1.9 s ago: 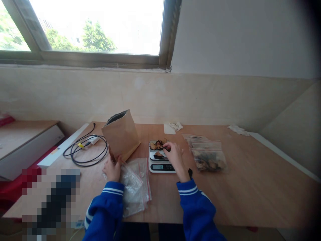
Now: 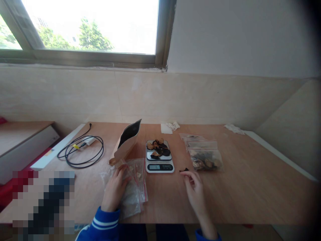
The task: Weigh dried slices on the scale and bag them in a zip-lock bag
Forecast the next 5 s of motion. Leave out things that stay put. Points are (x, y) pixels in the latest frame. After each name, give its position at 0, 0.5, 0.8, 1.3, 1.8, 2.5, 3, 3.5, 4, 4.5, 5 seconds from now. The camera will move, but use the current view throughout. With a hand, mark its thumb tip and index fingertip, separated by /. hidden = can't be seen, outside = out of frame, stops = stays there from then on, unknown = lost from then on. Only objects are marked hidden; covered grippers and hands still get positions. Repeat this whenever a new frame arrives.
brown paper pouch with red label: (125, 143) (117, 137) (117, 137) (128, 150) (118, 136) stops
dark dried slice: hidden hidden hidden hidden (165, 146) (176, 156) (176, 156) (176, 156) (176, 156) (176, 156) (176, 161)
left hand: (128, 176)/(128, 167) (118, 167)/(116, 162) (117, 164)/(115, 160) (128, 172)/(125, 165) (120, 167)/(112, 155) (122, 169)/(118, 158) (115, 167)/(104, 159) (111, 159)/(99, 152) (112, 167)/(106, 163) (112, 168)/(108, 164) (112, 168)/(109, 164)
right hand: (186, 176)/(181, 175) (176, 180)/(170, 180) (174, 180)/(168, 179) (173, 155)/(170, 154) (167, 145)/(167, 145) (181, 154)/(179, 153) (183, 174)/(184, 170) (183, 170)/(179, 170) (173, 147)/(169, 145) (180, 166)/(175, 158) (180, 166)/(177, 163)

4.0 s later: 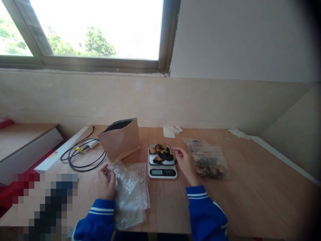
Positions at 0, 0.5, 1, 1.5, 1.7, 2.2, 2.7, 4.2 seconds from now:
dark dried slice: (179, 161) (179, 161) (179, 166) (179, 167) (183, 168) stops
tan and dark dried slice: (157, 159) (157, 159) (157, 159) (157, 159) (157, 159) (165, 165) (189, 177) (189, 182)
right hand: (176, 152)/(172, 150) (183, 171)/(178, 163) (183, 172)/(180, 168) (182, 168)/(180, 165) (163, 166)/(161, 156) (169, 166)/(166, 166) (189, 177)/(184, 175) (189, 184)/(185, 178)

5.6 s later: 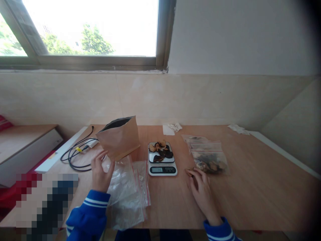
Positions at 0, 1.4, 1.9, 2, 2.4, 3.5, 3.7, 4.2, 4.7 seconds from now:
brown paper pouch with red label: (119, 139) (131, 161) (134, 164) (133, 162) (130, 160) (120, 137) stops
clear zip-lock bag: (122, 182) (126, 193) stops
left hand: (115, 160)/(107, 151) (116, 157)/(116, 153) (116, 157)/(117, 155) (116, 158)/(117, 154) (116, 159)/(116, 154) (116, 155)/(112, 150) (116, 155)/(113, 150) (115, 155)/(109, 151) (104, 162)/(102, 160)
right hand: (192, 179)/(188, 172) (135, 171)/(131, 171) unknown

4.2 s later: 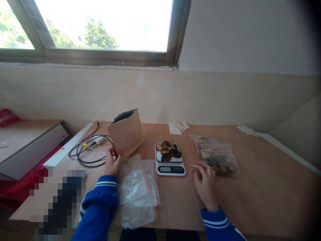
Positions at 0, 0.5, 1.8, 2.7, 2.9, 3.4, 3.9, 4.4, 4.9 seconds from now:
tan and dark dried slice: hidden hidden hidden (199, 172) (195, 170) (180, 158) (175, 157) stops
round dried slice, tan with dark back: (159, 147) (159, 147) (160, 145) (191, 197) (191, 195) (190, 194) (189, 195) (184, 183) (201, 171)
left hand: (122, 152)/(116, 148) (112, 159)/(110, 156) (158, 147)/(157, 144) (191, 205)/(193, 196) (192, 202)/(192, 193) (191, 202)/(191, 193) (191, 202)/(191, 193) (187, 189)/(186, 181) (183, 193)/(188, 184)
right hand: (196, 170)/(191, 167) (195, 173)/(192, 170) (196, 173)/(191, 170) (202, 171)/(198, 167) (199, 170)/(197, 165) (182, 161)/(180, 157) (185, 161)/(179, 160) (189, 184)/(184, 181) (199, 174)/(197, 172)

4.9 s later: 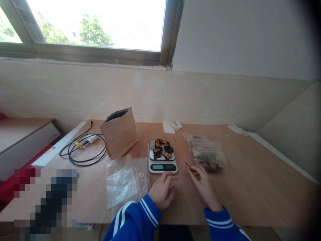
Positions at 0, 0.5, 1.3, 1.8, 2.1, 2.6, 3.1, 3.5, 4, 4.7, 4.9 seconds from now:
clear zip-lock bag: (122, 181) (122, 181) (122, 181) (122, 181) (122, 181) (122, 181) (124, 181) (155, 167) (145, 146) (144, 152) (143, 152)
curled brown dried slice: (166, 143) (166, 143) (178, 147) (178, 147) (177, 147) (177, 146) (177, 146) (177, 146) (177, 146) (177, 146) hidden
left hand: (173, 190)/(178, 181) (172, 194)/(178, 193) (173, 193)/(178, 194) (172, 195)/(177, 196) (172, 194)/(177, 195) (157, 188)/(163, 187) (127, 175)/(127, 176) (152, 172)/(152, 171) (138, 148)/(136, 149) (134, 151)/(134, 151) (134, 151)/(133, 151)
right hand: (189, 171)/(188, 169) (175, 149)/(171, 148) (181, 143)/(174, 144) (175, 137)/(169, 138) (176, 146)/(172, 144) (181, 163)/(177, 156) (183, 165)/(178, 162) (166, 164)/(163, 171) (175, 154)/(174, 149) (166, 154)/(166, 147) (166, 153)/(166, 147)

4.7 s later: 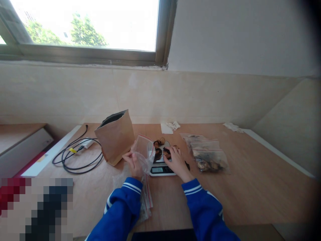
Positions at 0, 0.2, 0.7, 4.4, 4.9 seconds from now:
bunch of curled dried slices: (159, 143) (159, 143) (159, 143) (152, 139) (147, 147)
right hand: (165, 156)/(165, 149) (165, 155)/(165, 149) (166, 151)/(165, 148) (149, 143)/(152, 135) (153, 144)/(152, 143)

